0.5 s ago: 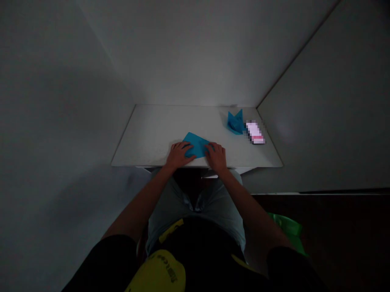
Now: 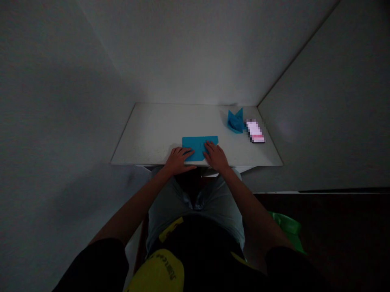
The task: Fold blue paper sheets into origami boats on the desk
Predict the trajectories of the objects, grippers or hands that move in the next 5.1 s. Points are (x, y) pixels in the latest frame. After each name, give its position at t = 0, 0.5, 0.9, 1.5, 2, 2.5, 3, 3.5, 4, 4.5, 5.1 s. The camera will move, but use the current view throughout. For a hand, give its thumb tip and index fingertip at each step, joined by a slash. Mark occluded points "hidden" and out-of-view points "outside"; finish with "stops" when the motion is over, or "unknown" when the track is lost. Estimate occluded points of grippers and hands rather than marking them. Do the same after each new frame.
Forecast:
blue origami paper: (199, 148) (202, 149) (204, 149) (202, 156) (200, 156) (200, 155) (202, 156) (200, 157) (199, 148) (199, 157) (199, 161)
left hand: (194, 166)/(195, 152) (197, 154)/(193, 149) (200, 157)/(203, 153) (200, 168)/(200, 156) (189, 165)/(191, 162) (191, 161)/(188, 161) (196, 163)/(200, 158) (186, 167)/(192, 156) (186, 146)/(184, 147) (185, 162)/(187, 154) (183, 166)/(186, 160)
right hand: (204, 152)/(204, 144) (204, 159)/(205, 150) (201, 165)/(202, 157) (203, 169)/(206, 151) (206, 167)/(207, 154) (208, 163)/(207, 155) (209, 156)/(206, 149) (211, 167)/(210, 154) (214, 148)/(215, 152) (212, 160)/(207, 154) (212, 160)/(210, 157)

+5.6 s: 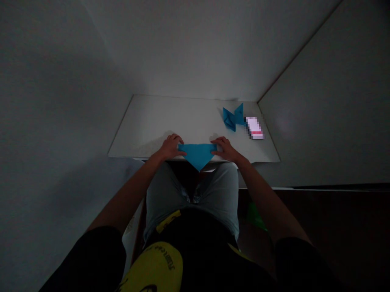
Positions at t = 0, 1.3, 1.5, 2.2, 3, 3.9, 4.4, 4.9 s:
blue origami paper: (199, 155) (200, 150) (194, 153) (198, 140) (200, 142) (199, 142) (199, 145) (191, 145)
left hand: (185, 153)/(183, 144) (182, 160)/(186, 152) (183, 159)/(186, 151) (184, 143)/(182, 140) (188, 149)/(186, 144) (187, 147)/(185, 146) (185, 143)/(183, 146) (189, 150)/(183, 152)
right hand: (210, 152)/(210, 143) (181, 162)/(181, 149) (199, 157)/(200, 144) (210, 146)/(212, 145) (212, 147)/(213, 144) (210, 149)/(213, 144) (210, 147)/(212, 143) (195, 149)/(194, 139)

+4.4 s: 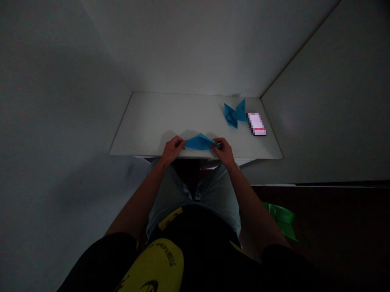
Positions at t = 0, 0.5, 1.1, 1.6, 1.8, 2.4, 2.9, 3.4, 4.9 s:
blue origami paper: (200, 143) (192, 142) (197, 147) (198, 147) (199, 148) (198, 149) (200, 148) (201, 147) (202, 139)
left hand: (186, 141)/(184, 144) (190, 148)/(184, 150) (190, 147)/(190, 145) (193, 151)/(197, 147) (192, 152)/(199, 148) (190, 145)/(190, 142) (197, 158)/(200, 143) (191, 149)/(190, 148) (197, 141)/(198, 140)
right hand: (211, 145)/(213, 141) (196, 147)/(195, 136) (206, 147)/(202, 143) (206, 152)/(202, 148) (206, 153)/(203, 149) (208, 148)/(207, 144) (206, 154)/(201, 146) (208, 150)/(207, 150) (219, 145)/(217, 140)

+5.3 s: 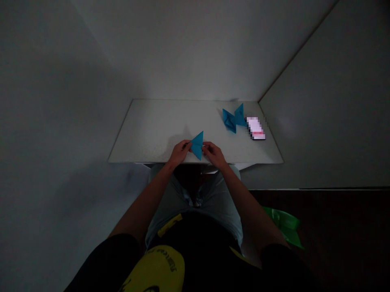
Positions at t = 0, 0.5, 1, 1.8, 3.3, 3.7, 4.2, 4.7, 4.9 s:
left hand: (191, 143)/(193, 144) (193, 144)/(193, 143) (194, 146)/(195, 144) (191, 145)/(194, 141) (185, 137)/(183, 140) (195, 148)/(192, 145) (184, 136)/(185, 150) (176, 135)/(183, 141) (173, 135)/(182, 142)
right hand: (202, 148)/(200, 145) (203, 149)/(201, 145) (202, 151)/(201, 147) (204, 149)/(201, 144) (213, 141)/(215, 146) (204, 148)/(210, 148) (216, 140)/(211, 152) (208, 145)/(207, 142) (204, 152)/(205, 151)

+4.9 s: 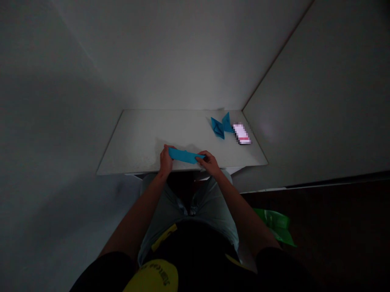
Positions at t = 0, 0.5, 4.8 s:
blue origami paper: (184, 156) (227, 141) (232, 138)
left hand: (165, 144)/(174, 150) (169, 144)/(177, 147) (185, 149)/(183, 153)
right hand: (195, 158)/(197, 158) (232, 156)/(228, 154) (278, 124)/(285, 122)

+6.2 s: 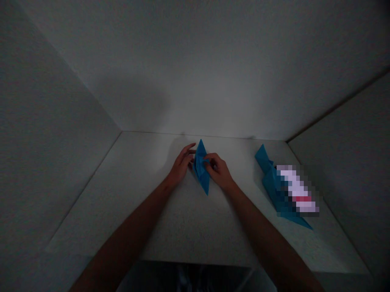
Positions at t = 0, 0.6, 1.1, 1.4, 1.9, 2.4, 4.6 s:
left hand: (192, 153)/(193, 144) (193, 152)/(197, 147) (201, 161)/(199, 151) (197, 157)/(195, 147) (205, 167)/(200, 153) (196, 154)/(193, 155) (188, 146)/(193, 145)
right hand: (205, 164)/(204, 160) (205, 159)/(206, 155) (207, 156)/(208, 158) (211, 157)/(211, 162) (218, 150)/(211, 153) (205, 160)/(207, 147) (232, 145)/(224, 147)

